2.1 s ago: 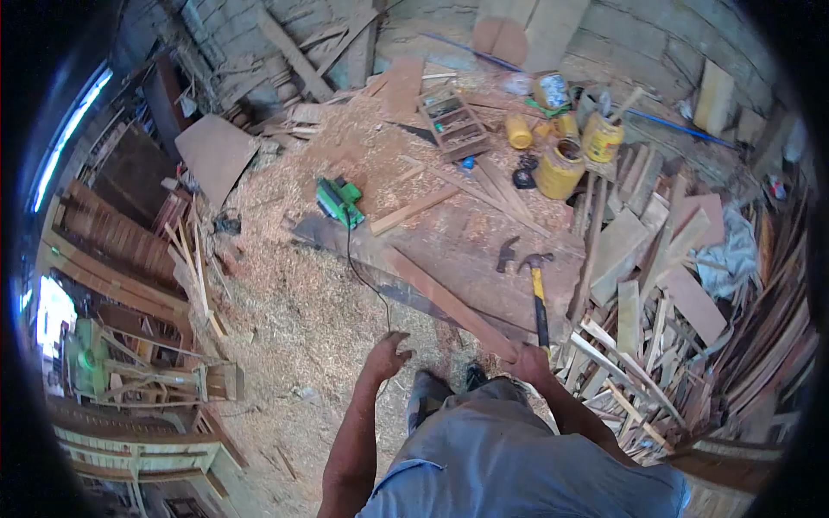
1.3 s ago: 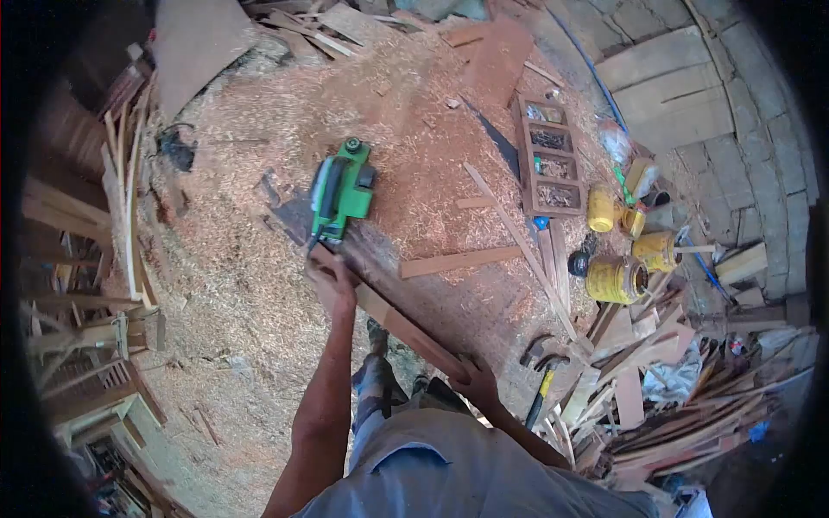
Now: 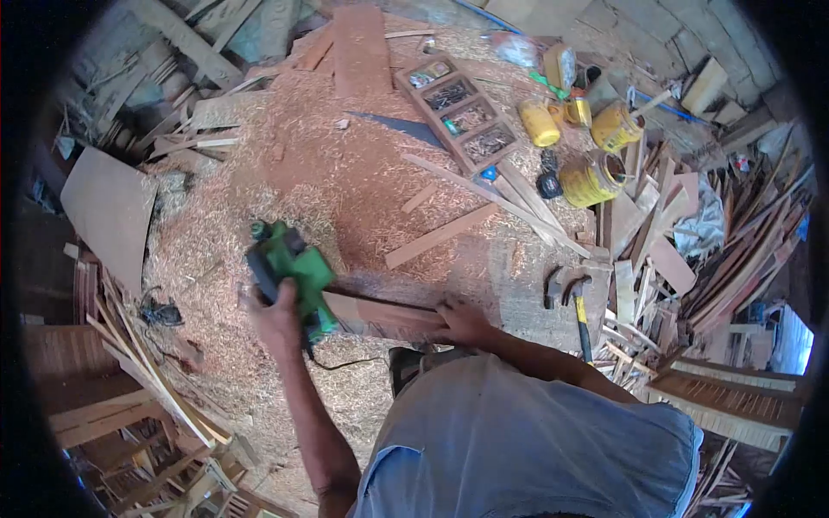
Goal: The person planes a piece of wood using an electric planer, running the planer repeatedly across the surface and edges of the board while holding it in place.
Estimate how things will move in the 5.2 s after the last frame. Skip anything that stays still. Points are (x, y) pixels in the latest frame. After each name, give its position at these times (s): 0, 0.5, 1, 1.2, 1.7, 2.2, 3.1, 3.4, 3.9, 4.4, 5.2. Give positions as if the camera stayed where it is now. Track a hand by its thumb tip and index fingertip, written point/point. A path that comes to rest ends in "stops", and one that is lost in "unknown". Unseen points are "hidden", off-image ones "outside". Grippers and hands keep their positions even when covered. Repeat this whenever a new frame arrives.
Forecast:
green electric planer: (293, 276) (376, 284) (379, 293) (379, 293) (379, 293) (393, 293) (500, 335) (486, 330) (428, 317) (327, 304) (434, 317)
long wooden board: (389, 319) (351, 304) (333, 303) (342, 300) (328, 295) (355, 314) (399, 322) (382, 323) (340, 323) (399, 347) (356, 337)
wooden compartment tray of nails: (457, 113) (457, 113) (455, 112) (451, 93) (439, 67) stops
left hand: (289, 281)/(280, 281) (397, 304)/(380, 300) (323, 280)/(289, 290) (322, 283)/(290, 291) (319, 283)/(286, 288) (319, 287)/(288, 295) (315, 281)/(281, 288) (319, 280)/(282, 287) (321, 279)/(284, 289) (309, 353)/(309, 345) (330, 308)/(335, 305)
right hand: (437, 331)/(441, 307) (452, 205)/(452, 204) (477, 174)/(477, 161) (475, 137)/(479, 139) (419, 203)/(418, 209) (384, 276)/(383, 285) (517, 363)/(522, 345) (498, 354)/(505, 344) (428, 342)/(439, 330) (306, 326)/(322, 307) (433, 347)/(440, 329)

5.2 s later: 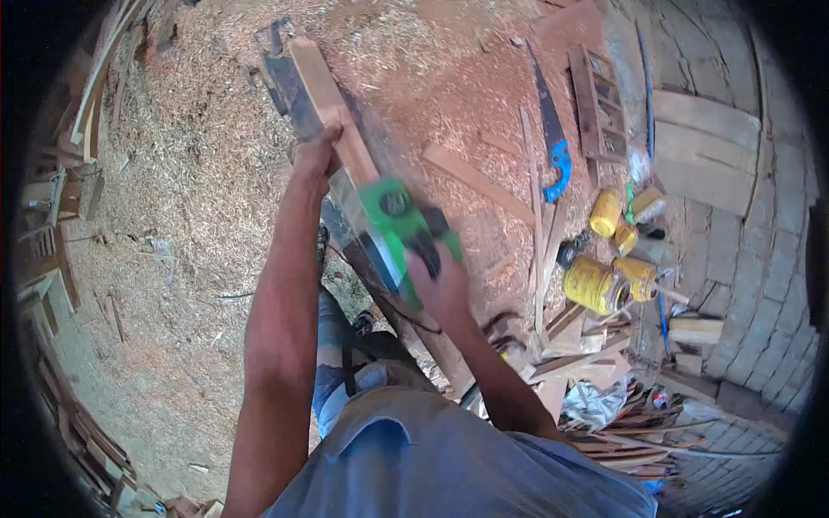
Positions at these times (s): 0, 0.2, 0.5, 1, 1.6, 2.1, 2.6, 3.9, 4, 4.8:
green electric planer: (407, 238) (438, 310) (428, 288) (392, 210) (323, 82) (364, 150) (434, 300) (337, 106) (326, 87) (428, 284)
long wooden board: (355, 158) (385, 199) (378, 180) (333, 131) (333, 131) (333, 131) (404, 211) (298, 112) (298, 112) (371, 183)
left hand: (332, 123)/(331, 129) (348, 124)/(344, 130) (347, 126)/(338, 132) (290, 125)/(330, 114) (275, 139)/(315, 122) (283, 134)/(318, 122) (339, 132)/(325, 134) (281, 137)/(314, 119) (285, 138)/(313, 122) (335, 133)/(322, 132)
right hand: (406, 259)/(421, 251) (445, 345)/(457, 335) (436, 321)/(449, 316) (395, 216)/(414, 217) (310, 38)/(331, 54) (357, 132)/(378, 132) (443, 336)/(458, 327) (324, 70)/(353, 83) (312, 45)/(333, 58) (434, 319)/(448, 304)

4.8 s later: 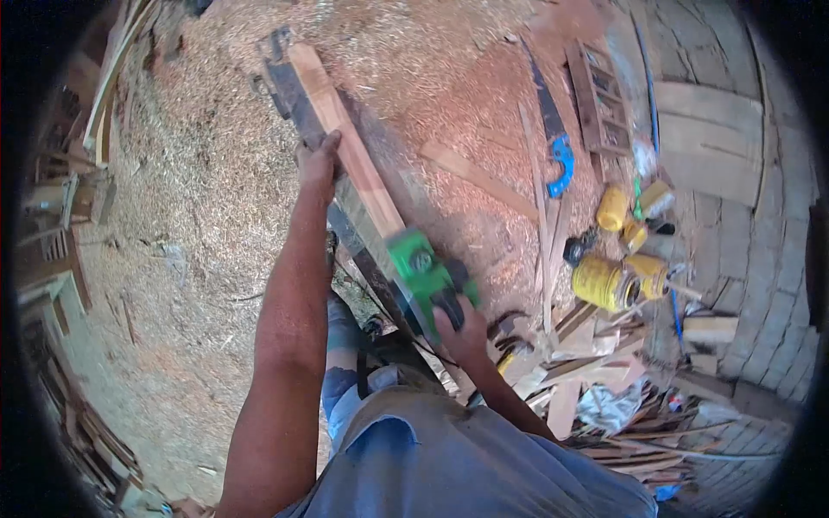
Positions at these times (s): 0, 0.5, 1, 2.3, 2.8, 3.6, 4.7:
green electric planer: (430, 281) (421, 263) (383, 187) (388, 205) (432, 289) (370, 175) (308, 61)
long wooden board: (363, 175) (362, 168) (339, 130) (339, 130) (367, 181) (290, 90) (290, 90)
left hand: (333, 133)/(322, 133) (339, 134)/(321, 132) (289, 134)/(320, 123) (302, 130)/(320, 127) (339, 132)/(320, 135) (282, 141)/(313, 127) (286, 143)/(311, 131)
right hand: (433, 313)/(448, 299) (420, 290)/(438, 284) (381, 190)/(403, 195) (385, 206)/(402, 198) (435, 319)/(449, 318) (368, 174)/(391, 179) (286, 24)/(308, 43)

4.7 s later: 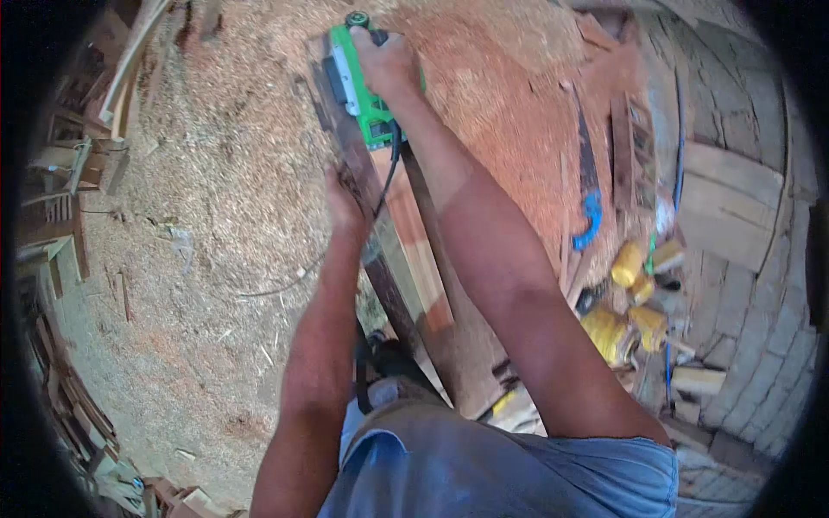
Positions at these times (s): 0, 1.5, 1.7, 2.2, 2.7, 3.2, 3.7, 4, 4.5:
green electric planer: (368, 80) (419, 218) (398, 168) (358, 71) (415, 210) (462, 343) (438, 275) (416, 219) (379, 108)
long wooden board: (402, 207) (402, 207) (402, 207) (402, 207) (402, 207) (402, 214) (393, 183) (376, 133) (376, 133)
left hand: (328, 164)/(354, 153) (318, 162)/(357, 152) (313, 165)/(354, 153) (317, 161)/(353, 149) (325, 156)/(353, 153) (383, 158)/(358, 156) (379, 159)/(367, 154) (321, 160)/(352, 150) (316, 168)/(348, 153)
right hand: (352, 34)/(370, 58) (410, 220)/(433, 220) (391, 155)/(413, 165) (354, 31)/(375, 51) (414, 202)/(433, 197) (458, 372)/(472, 365) (433, 294)/(448, 294) (408, 220)/(430, 223) (366, 81)/(387, 98)

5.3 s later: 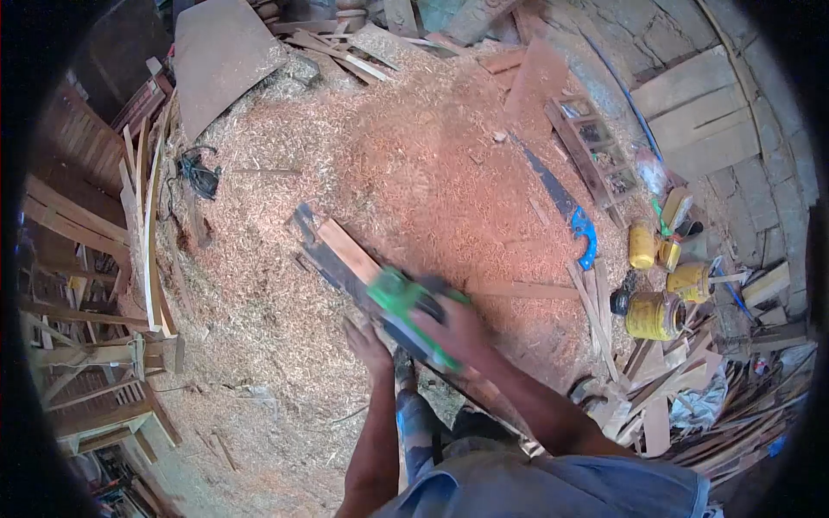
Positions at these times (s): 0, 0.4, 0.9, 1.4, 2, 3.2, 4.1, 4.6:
green electric planer: (420, 317) (584, 441) (572, 437) (531, 407) (501, 379) (474, 350) (515, 388) (486, 353)
long wooden board: (361, 263) (460, 300) (457, 339) (435, 335) (409, 305) (399, 301) (400, 314) (401, 300)
left hand: (368, 321)/(344, 317) (461, 283)/(422, 263) (438, 310)/(411, 294) (406, 270)/(361, 258) (364, 239)/(332, 222) (374, 253)/(341, 233) (353, 269)/(340, 231) (371, 274)/(348, 235)
right hand: (413, 317)/(422, 297) (593, 441)/(589, 437) (574, 451)/(573, 444) (530, 434)/(540, 422) (504, 413)/(515, 398) (467, 375)/(481, 361) (511, 420)/(526, 411) (472, 380)/(489, 373)

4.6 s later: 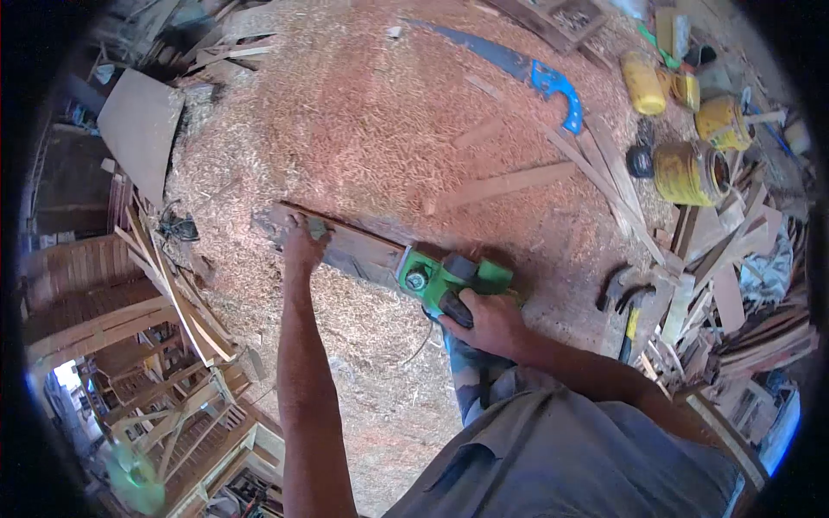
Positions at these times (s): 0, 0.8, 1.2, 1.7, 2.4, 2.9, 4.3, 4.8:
green electric planer: (453, 285) (261, 230) (339, 262) (536, 318) (421, 277) (349, 264) (321, 262) (273, 244)
long wooden board: (368, 249) (423, 257) (423, 257) (414, 249) (383, 231) (325, 209) (487, 239) (457, 226)
left hand: (330, 237)/(295, 212) (386, 323)/(377, 320) (315, 283)/(309, 286) (331, 217)/(295, 231) (323, 217)/(291, 227) (298, 245)/(290, 233) (507, 292)/(503, 276) (502, 285)/(498, 270)
right hand: (443, 323)/(466, 306) (232, 232)/(255, 213) (321, 271)/(344, 243) (549, 352)/(561, 334) (428, 298)/(448, 286) (336, 270)/(360, 251) (306, 264)/(326, 238) (249, 244)/(271, 226)

